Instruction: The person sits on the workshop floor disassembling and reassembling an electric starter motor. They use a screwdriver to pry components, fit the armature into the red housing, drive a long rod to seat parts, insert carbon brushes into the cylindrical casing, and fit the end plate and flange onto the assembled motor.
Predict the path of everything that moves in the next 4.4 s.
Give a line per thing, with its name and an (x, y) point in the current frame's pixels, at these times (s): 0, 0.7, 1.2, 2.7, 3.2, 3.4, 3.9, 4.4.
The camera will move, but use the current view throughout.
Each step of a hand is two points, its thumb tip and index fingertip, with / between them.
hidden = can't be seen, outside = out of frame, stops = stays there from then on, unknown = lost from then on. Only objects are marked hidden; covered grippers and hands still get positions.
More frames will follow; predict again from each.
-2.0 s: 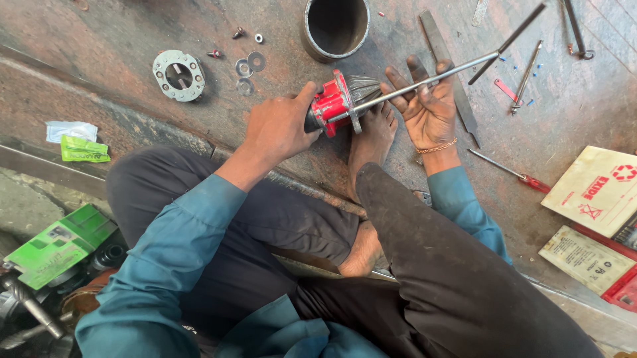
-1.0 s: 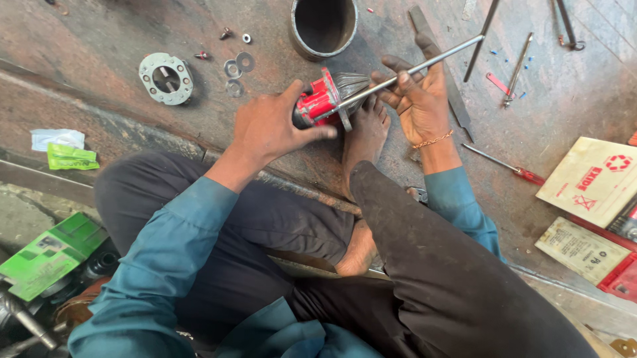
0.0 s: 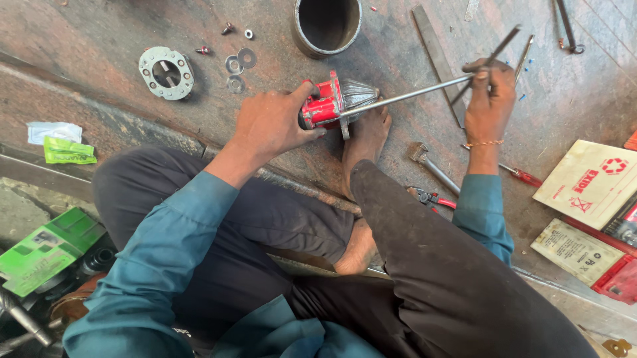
steel T-handle socket wrench: (408, 95) (419, 114) (409, 131) (406, 144) (401, 145) (403, 141) (469, 90) (403, 129)
left hand: (320, 136)/(312, 90) (325, 138)/(326, 104) (326, 142)/(335, 110) (316, 140)/(318, 104) (310, 136)/(317, 104) (314, 137)/(315, 102) (314, 129)/(295, 81) (309, 135)/(298, 95)
right hand: (480, 69)/(467, 72) (484, 93)/(470, 107) (474, 118)/(480, 102) (450, 162)/(449, 149) (447, 161)/(449, 155) (449, 155)/(448, 154) (505, 131)/(501, 125) (449, 153)/(440, 138)

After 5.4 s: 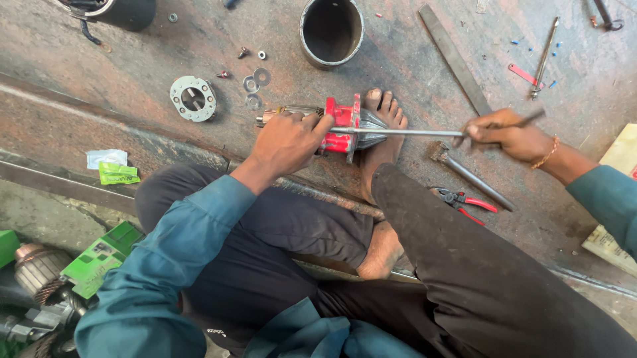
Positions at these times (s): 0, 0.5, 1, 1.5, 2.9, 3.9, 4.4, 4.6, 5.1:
starter motor with red housing and armature: (338, 128) (343, 134) (365, 115) (394, 75) (373, 15) (288, 36) (320, 93) (312, 89) (312, 75)
steel T-handle socket wrench: (413, 132) (414, 128) (533, 27) (501, 59) stops
left hand: (314, 142)/(324, 117) (320, 152)/(321, 126) (327, 143)/(331, 101) (323, 101)/(340, 26) outside (266, 42)/(304, 8) (247, 45)/(293, 39) (262, 54)/(305, 51) (256, 67)/(295, 57)
right hand: (471, 134)/(460, 143) (470, 114)/(460, 127) (552, 90)/(554, 73) (503, 121)/(510, 101) (382, 9)/outside (336, 137)/(357, 96) (336, 165)/(344, 164) (338, 158)/(354, 131) (355, 123)/(358, 114)

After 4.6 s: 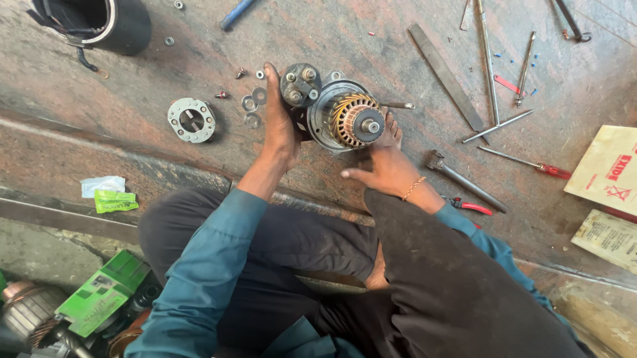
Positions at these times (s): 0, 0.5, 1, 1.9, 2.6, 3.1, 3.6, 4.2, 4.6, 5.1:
starter motor with red housing and armature: (338, 114) (334, 99) (339, 93) (342, 85) (342, 83) (356, 95) stops
black cylindrical motor casing with brush leads: (102, 20) (102, 20) (102, 20) (95, 5) (98, 9) (122, 24) (248, 23) (471, 145) (470, 144) (443, 146)
left hand: (265, 75)/(304, 70) (259, 87)/(296, 76) (264, 80)/(306, 72) outside/(32, 10) (100, 22)/(84, 20) (96, 44)/(118, 41) (212, 91)/(227, 47) (405, 321)/(368, 90) (372, 228)/(400, 80) (358, 206)/(372, 94)
right hand: (341, 172)/(354, 144) (355, 136)/(356, 127) (358, 122)/(355, 108) (358, 121)/(356, 104) (358, 125)/(357, 107) (355, 157)/(354, 144) (310, 149)/outside (532, 138)/(578, 77) (566, 100)/(497, 54) (504, 134)/(537, 75)

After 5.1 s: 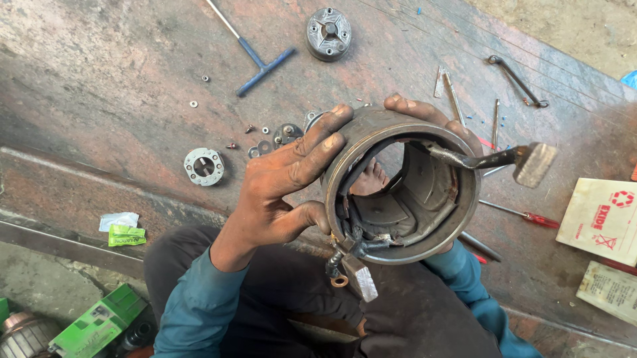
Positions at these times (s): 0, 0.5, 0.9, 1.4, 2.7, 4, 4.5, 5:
black cylindrical motor casing with brush leads: (401, 186) (368, 183) (363, 187) (383, 155) (356, 139) (346, 141) stops
left hand: (329, 232)/(337, 144) (288, 183)/(330, 116) (297, 110)/(358, 126) (310, 75)/(365, 87) (328, 89)/(343, 90) (306, 113)/(326, 93) (301, 115)/(316, 92) (244, 114)/(249, 93)
right hand: (442, 176)/(457, 133) (357, 165)/(375, 137) (329, 231)/(351, 171) (330, 202)/(352, 155) (322, 185)/(412, 124) (318, 179)/(384, 120) (319, 186)/(389, 118) (333, 188)/(390, 115)

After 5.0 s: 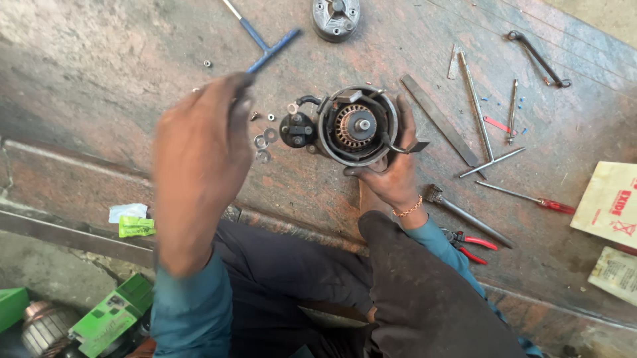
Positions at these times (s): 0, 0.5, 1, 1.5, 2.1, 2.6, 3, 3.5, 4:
starter motor with red housing and armature: (351, 126) (340, 127) (340, 127) (343, 125) (350, 125) (353, 128) (353, 125) (350, 139) (359, 138)
black cylindrical motor casing with brush leads: (357, 126) (345, 127) (343, 127) (347, 125) (354, 125) (358, 127) (357, 122) (353, 135) (360, 133)
left hand: (250, 102)/(255, 78) (297, 140)/(302, 93) (307, 121)/(314, 98) (305, 128)/(311, 103) (286, 80)/(300, 80) (256, 75)/(305, 96) (263, 102)/(299, 117) (285, 119)/(296, 119) (191, 115)/(184, 107)
right hand: (343, 177)/(404, 98) (358, 175)/(390, 78) (360, 171)/(381, 80) (358, 173)/(383, 78) (355, 179)/(387, 80) (354, 168)/(383, 98) (375, 150)/(376, 87) (383, 154)/(377, 138) (397, 161)/(392, 158)

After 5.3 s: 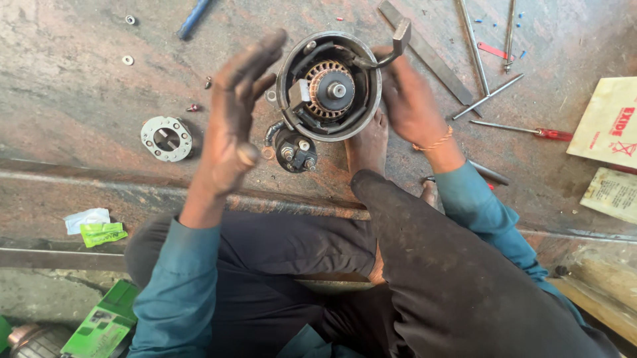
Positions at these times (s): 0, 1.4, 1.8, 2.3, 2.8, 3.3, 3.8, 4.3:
left hand: (266, 155)/(256, 49) (295, 102)/(289, 79) (295, 91)/(294, 77) (326, 135)/(313, 115) (327, 130)/(313, 127) stops
right hand: (376, 89)/(375, 55) (382, 55)/(374, 45) (373, 56)/(363, 47) (372, 77)/(382, 43) (375, 73)/(387, 36) (397, 64)/(396, 43) (391, 105)/(381, 77) (386, 50)/(383, 35)

